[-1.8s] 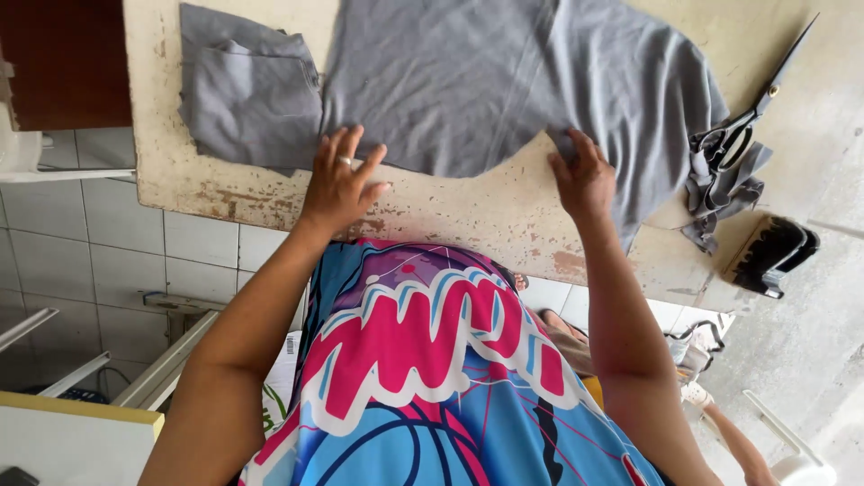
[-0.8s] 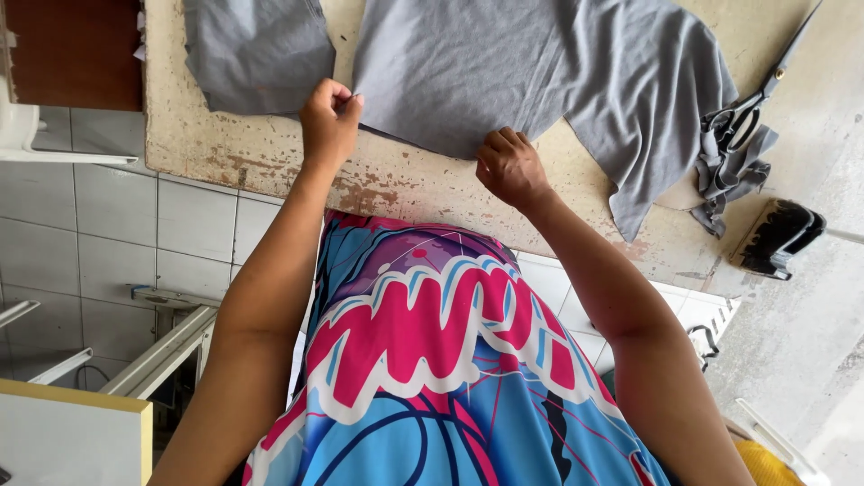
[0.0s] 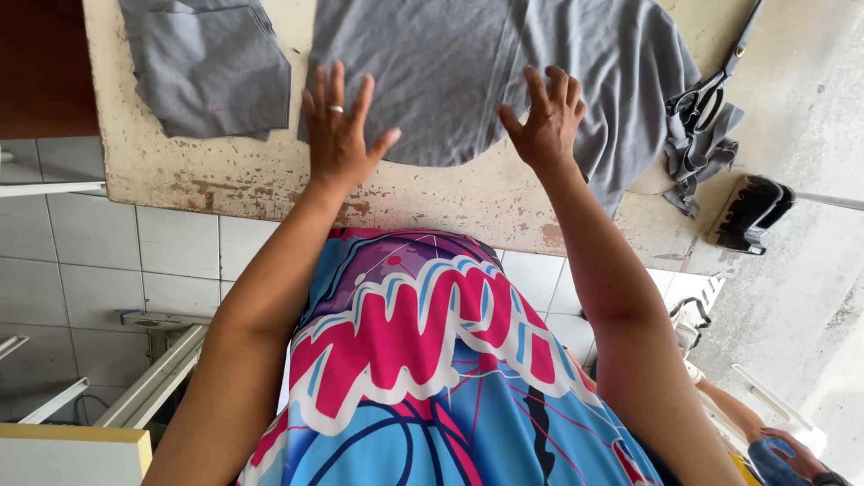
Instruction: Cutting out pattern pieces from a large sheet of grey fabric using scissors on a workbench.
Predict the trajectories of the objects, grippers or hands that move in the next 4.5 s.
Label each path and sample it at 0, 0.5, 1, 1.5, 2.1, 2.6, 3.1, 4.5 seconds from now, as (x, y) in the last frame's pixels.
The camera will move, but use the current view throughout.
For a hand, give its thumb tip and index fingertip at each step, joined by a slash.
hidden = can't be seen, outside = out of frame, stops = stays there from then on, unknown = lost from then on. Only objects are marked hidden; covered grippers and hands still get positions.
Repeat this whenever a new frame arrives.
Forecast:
grey fabric pocket template: (216, 74) (216, 74) (206, 67) (190, 71) (186, 66) (208, 54) (369, 92) (380, 110)
left hand: (387, 125)/(361, 81) (244, 104)/(203, 80) (162, 115)/(161, 114) (138, 111)/(136, 109) (132, 104)/(113, 103) (129, 59)/(108, 45) (311, 119)/(300, 112) (325, 122)/(312, 77)
right hand: (501, 112)/(520, 84) (457, 115)/(473, 98) (285, 129)/(292, 126) (243, 100)/(261, 111) (236, 100)/(256, 115) (280, 51)/(285, 50) (423, 126)/(435, 110) (422, 156)/(432, 136)

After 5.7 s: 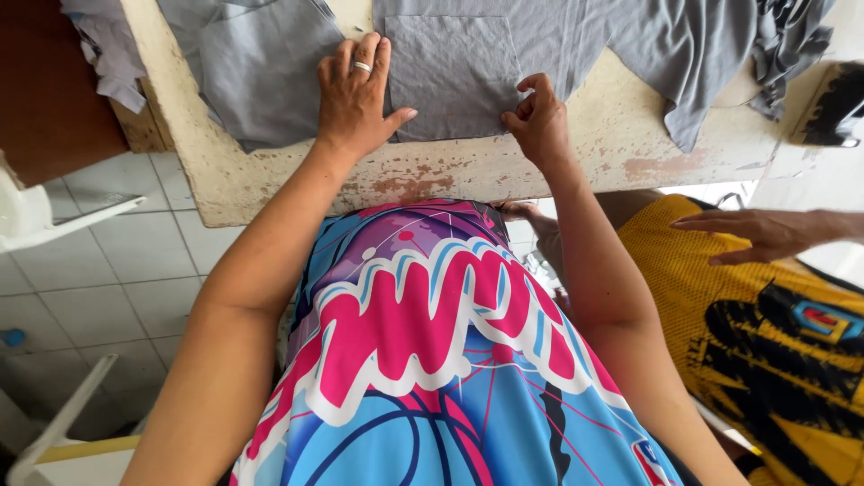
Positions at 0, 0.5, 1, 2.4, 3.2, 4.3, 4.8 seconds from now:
black tailor's scissors: hidden hidden outside (363, 201) (358, 150) (348, 142) (536, 186)
thin grey fabric strip: hidden hidden hidden hidden hidden (363, 89) (472, 58)
left hand: (411, 114)/(381, 47) (421, 101)/(399, 32) (398, 38)/(389, 33) (382, 138)/(382, 136) (373, 139)/(369, 144) (368, 146)/(370, 145) (475, 29)/(470, 39)
right hand: (507, 120)/(517, 96) (750, 3)/outside outside (375, 229)/(387, 248) (373, 175)/(391, 198) (386, 181)/(409, 196) (534, 208)/(504, 204)

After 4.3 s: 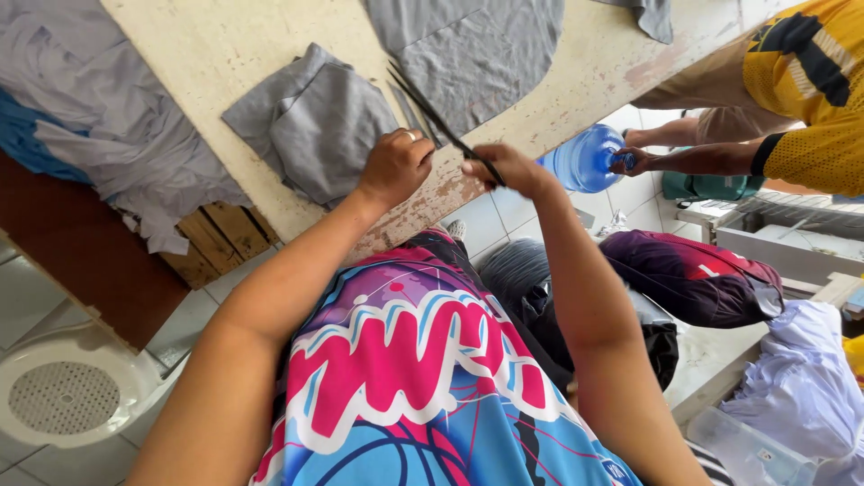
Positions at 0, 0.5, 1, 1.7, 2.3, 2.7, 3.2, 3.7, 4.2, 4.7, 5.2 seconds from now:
black tailor's scissors: (447, 135) (566, 106) (575, 105) (533, 135) (538, 119) (545, 94) (543, 54) (537, 12) outside (484, 13) (458, 20)
thin grey fabric strip: (406, 111) (502, 32) hidden hidden hidden hidden hidden hidden hidden hidden hidden
left hand: (428, 154)/(429, 152) (496, 9)/(496, 18) (508, 9)/outside (498, 107)/(503, 77) (497, 105)/(500, 79) (496, 106)/(505, 75) (498, 104)/(506, 76) (507, 96)/(511, 63) stops
right hand: (462, 169)/(480, 175) (589, 131)/(556, 146) (593, 129)/(568, 146) (519, 171)/(540, 184) (526, 144)/(542, 165) (554, 120)/(558, 139) (559, 95)/(577, 101) (577, 31)/(581, 29) (575, 2)/outside (541, 21)/outside (511, 40)/(521, 3)

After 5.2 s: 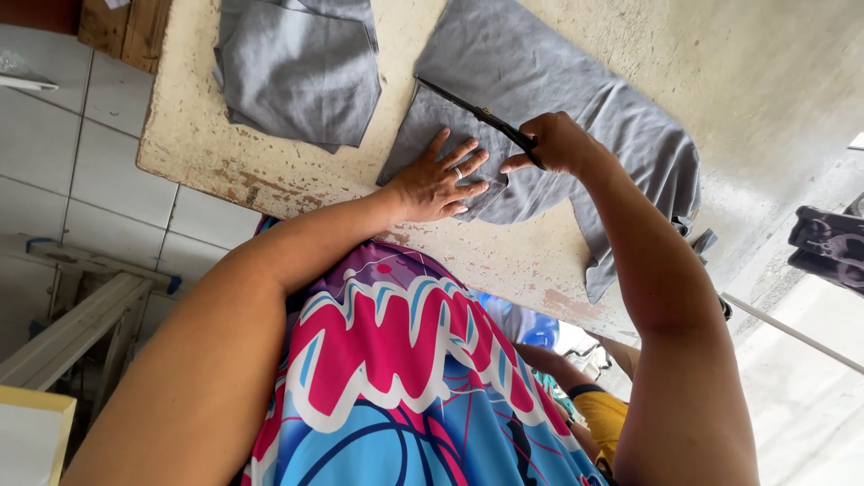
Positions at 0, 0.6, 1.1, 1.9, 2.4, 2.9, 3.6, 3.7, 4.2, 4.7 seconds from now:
black tailor's scissors: (486, 116) (470, 166) (459, 187) (413, 158) (415, 177) stops
large grey fabric sheet: (574, 101) (574, 101) (574, 101) (574, 101) (574, 101) (574, 101) (574, 101) (585, 136) (537, 110) (536, 110)
grey fabric pocket template: (444, 151) (435, 168) (359, 135) (331, 119) (393, 146) (536, 51) (502, 62) (500, 64) (447, 31) (588, 58)
left hand: (461, 207)/(484, 186) (397, 154)/(384, 139) (307, 121)/(307, 118) (257, 83)/(269, 74) (410, 120)/(414, 104) (529, 2)/outside (463, 57)/(467, 22) (475, 68)/(481, 27) (411, 22)/outside (543, 15)/(548, 4)
right hand: (502, 173)/(533, 159) (469, 224)/(490, 221) (435, 235)/(458, 238) (380, 213)/(402, 189) (428, 167)/(394, 136) (578, 87)/(609, 65) (526, 125)/(553, 105) (524, 121)/(552, 103) (483, 95)/(501, 74) (642, 93)/(657, 116)

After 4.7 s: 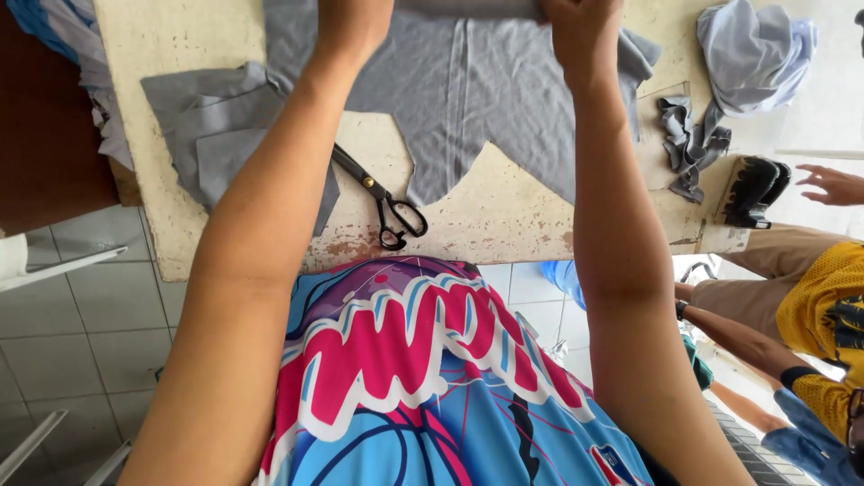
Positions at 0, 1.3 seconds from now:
grey fabric pocket template: (468, 8) (394, 66)
left hand: outside (335, 38)/(327, 46)
right hand: (531, 10)/(554, 24) (454, 109)/(466, 122)

